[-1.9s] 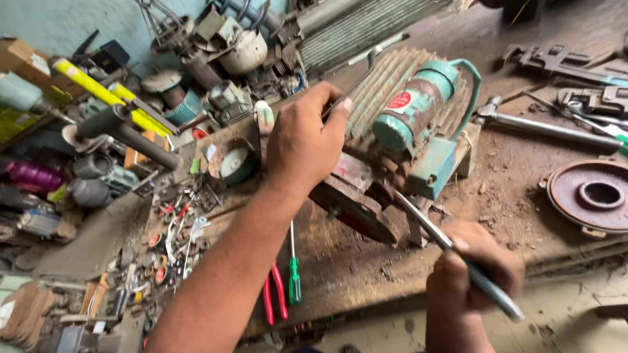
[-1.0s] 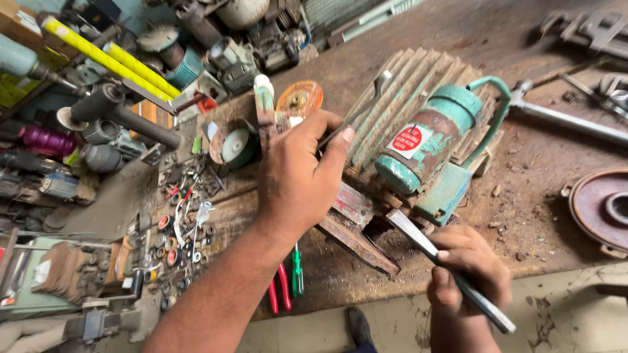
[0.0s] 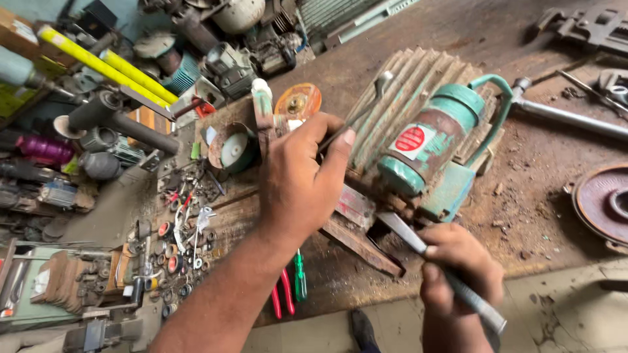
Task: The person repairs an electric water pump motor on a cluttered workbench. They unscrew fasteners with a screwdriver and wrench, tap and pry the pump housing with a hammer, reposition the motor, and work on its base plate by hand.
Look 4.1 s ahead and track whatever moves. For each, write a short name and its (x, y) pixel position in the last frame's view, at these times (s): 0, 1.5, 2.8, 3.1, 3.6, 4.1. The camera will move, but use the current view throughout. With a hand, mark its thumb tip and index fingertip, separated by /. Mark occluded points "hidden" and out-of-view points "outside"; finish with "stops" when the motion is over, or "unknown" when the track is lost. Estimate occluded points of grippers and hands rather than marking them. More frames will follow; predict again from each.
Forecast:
teal finned pump motor: (407, 152) (396, 141) (409, 150) (410, 149) (412, 149) (397, 158)
flat steel chisel: (442, 270) (481, 224) (623, 232) (516, 203) (530, 213) (554, 349)
long offset ring spanner: (345, 127) (224, 114) (193, 153) (204, 157) (211, 149) (44, 237)
left hand: (351, 128)/(345, 132) (382, 138)/(367, 106) (354, 127)/(343, 111) (357, 121)/(342, 108) (372, 114)/(349, 99) (254, 190)/(250, 186)
right hand: (429, 274)/(448, 254) (460, 221)/(483, 224) (593, 242)/(593, 206) (488, 206)/(490, 179) (499, 212)/(494, 195) (475, 300)/(479, 285)

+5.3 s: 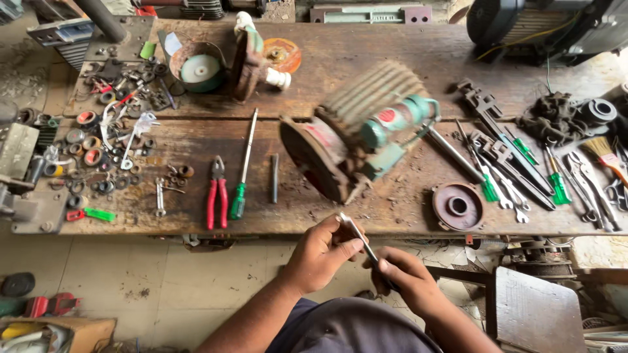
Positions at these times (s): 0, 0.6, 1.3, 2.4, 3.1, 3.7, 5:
flat steel chisel: (275, 178) (275, 178) (275, 178) (275, 178) (275, 178) (275, 178) (252, 166)
long offset ring spanner: (361, 240) (373, 255) (271, 163) (227, 181) (227, 181) (227, 181) (227, 166)
small silver open-end wrench: (160, 197) (160, 197) (160, 197) (160, 197) (160, 197) (160, 197) (166, 223)
long green-handled screwdriver: (246, 164) (246, 164) (246, 164) (246, 164) (246, 164) (246, 164) (230, 163)
dark steel combination wrench: (510, 191) (510, 191) (510, 191) (521, 212) (513, 187) stops
left hand: (359, 242)/(360, 237) (350, 252)/(354, 249) (267, 167)/(263, 162) (349, 264)/(336, 261) (353, 265)/(340, 262) (234, 220)/(219, 221) (179, 234)/(177, 231)
right hand: (381, 264)/(373, 270) (364, 267)/(361, 260) (400, 244)/(407, 236) (499, 238)/(510, 232) (507, 204)/(518, 212) (334, 237)/(327, 226) (231, 191)/(241, 174)

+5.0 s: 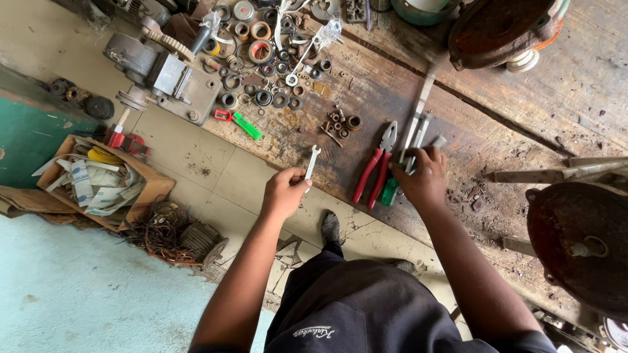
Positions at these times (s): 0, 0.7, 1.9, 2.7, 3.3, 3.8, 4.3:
flat steel chisel: (432, 152) (410, 148) stops
long offset ring spanner: (416, 145) (416, 165) stops
small silver open-end wrench: (311, 167) (403, 206) (613, 293) (606, 309) (627, 321) outside outside
long green-handled screwdriver: (409, 135) (416, 151) stops
left hand: (312, 178)/(308, 172) (391, 223)/(392, 218) outside (620, 270)/outside (617, 279)/outside (616, 282)/outside (613, 301)/outside
right hand: (388, 164)/(406, 148) (412, 228)/(408, 207) (591, 299)/(607, 288) (575, 304)/(595, 302) (587, 316)/(613, 318) (601, 321)/(626, 321) (604, 319)/outside

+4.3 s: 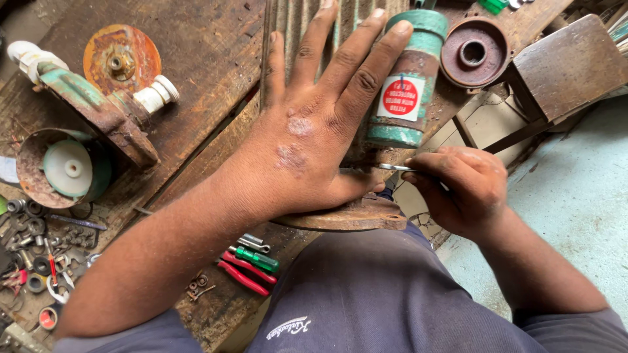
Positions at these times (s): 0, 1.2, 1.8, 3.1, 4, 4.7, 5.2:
teal finned pump motor: (343, 103) (325, 78) (323, 99) (349, 104) (344, 106) (352, 107) (338, 100)
small silver open-end wrench: (410, 170) (397, 134) (413, 125) (446, 128) (441, 117) (414, 113) (413, 119)
ball-peen hammer: outside outside outside outside (471, 64) (442, 129) (432, 138)
left hand: (376, 186)/(398, 33) (274, 154)/(252, 58) (300, 181)/(255, 114) (389, 170)/(412, 49) (387, 151)/(412, 29) (370, 173)/(331, 75) (373, 159)/(333, 29)
right hand: (405, 173)/(413, 162) (391, 143)/(403, 133) (412, 133)/(419, 126) (404, 2)/outside (438, 113)/(453, 76) (418, 114)/(437, 98) (419, 121)/(435, 109)

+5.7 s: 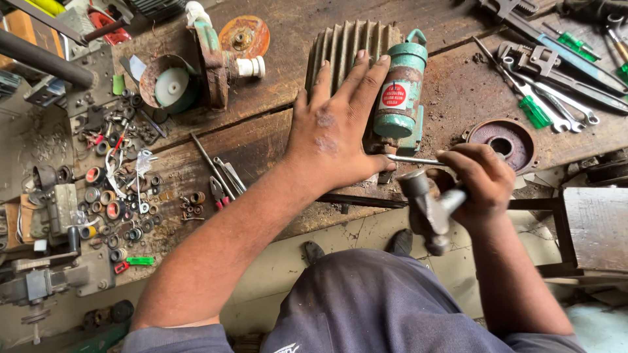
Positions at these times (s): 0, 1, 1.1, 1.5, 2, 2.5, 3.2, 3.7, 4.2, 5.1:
small silver open-end wrench: (420, 161) (415, 152) (411, 151) (405, 159) (406, 165) (430, 157) (416, 149) (414, 151) (421, 148) (424, 149)
ball-peen hammer: (446, 204) (450, 168) (453, 163) (451, 165) (451, 169) (484, 229) (486, 244) (498, 207) (503, 191) (505, 184)
left hand: (389, 171)/(382, 57) (380, 169)/(373, 54) (381, 170)/(373, 55) (376, 185)/(374, 60) (383, 176)/(391, 47) (388, 171)/(400, 43) (377, 162)/(346, 47) (377, 168)/(341, 51) (378, 168)/(345, 54) (378, 168)/(346, 53)
right hand: (429, 166)/(444, 151) (430, 160)/(438, 149) (427, 158)/(440, 150) (419, 162)/(442, 156) (413, 172)/(447, 155) (480, 217)/(464, 223) (460, 245)/(471, 227) (453, 205)/(470, 189) (455, 193)/(477, 184) (457, 185)/(476, 172)

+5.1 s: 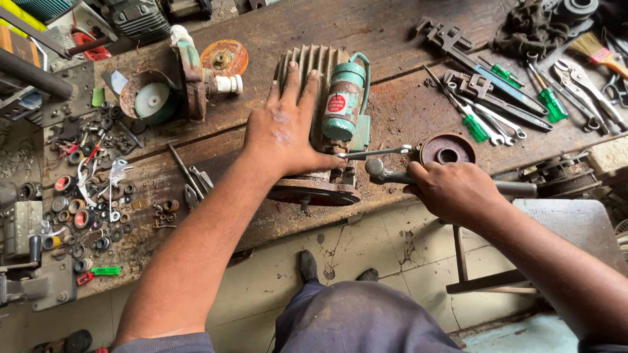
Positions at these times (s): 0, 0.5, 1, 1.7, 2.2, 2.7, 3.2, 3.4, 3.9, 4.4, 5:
small silver open-end wrench: (375, 153) (378, 152) (380, 151) (383, 148) (384, 146) (384, 144) (385, 145) (386, 144) (387, 141) (388, 140) (390, 136)
ball-peen hammer: (442, 181) (449, 181) (455, 180) (466, 177) (481, 172) (484, 173) (478, 177) (492, 168) (501, 166) (497, 159) (493, 176)
left hand: (337, 169)/(307, 70) (343, 170)/(310, 71) (346, 171)/(311, 70) (347, 166)/(313, 68) (349, 164)/(313, 66) (351, 166)/(312, 69) (351, 164)/(315, 67) stops
right hand: (408, 187)/(424, 176) (416, 187)/(432, 173) (425, 184)/(431, 181) (430, 182)/(445, 174) (444, 179)/(457, 177) (443, 182)/(460, 178) (443, 182)/(457, 177) (446, 181)/(460, 175) (452, 175)/(469, 166) (459, 167)/(470, 151) (459, 180)/(470, 176)

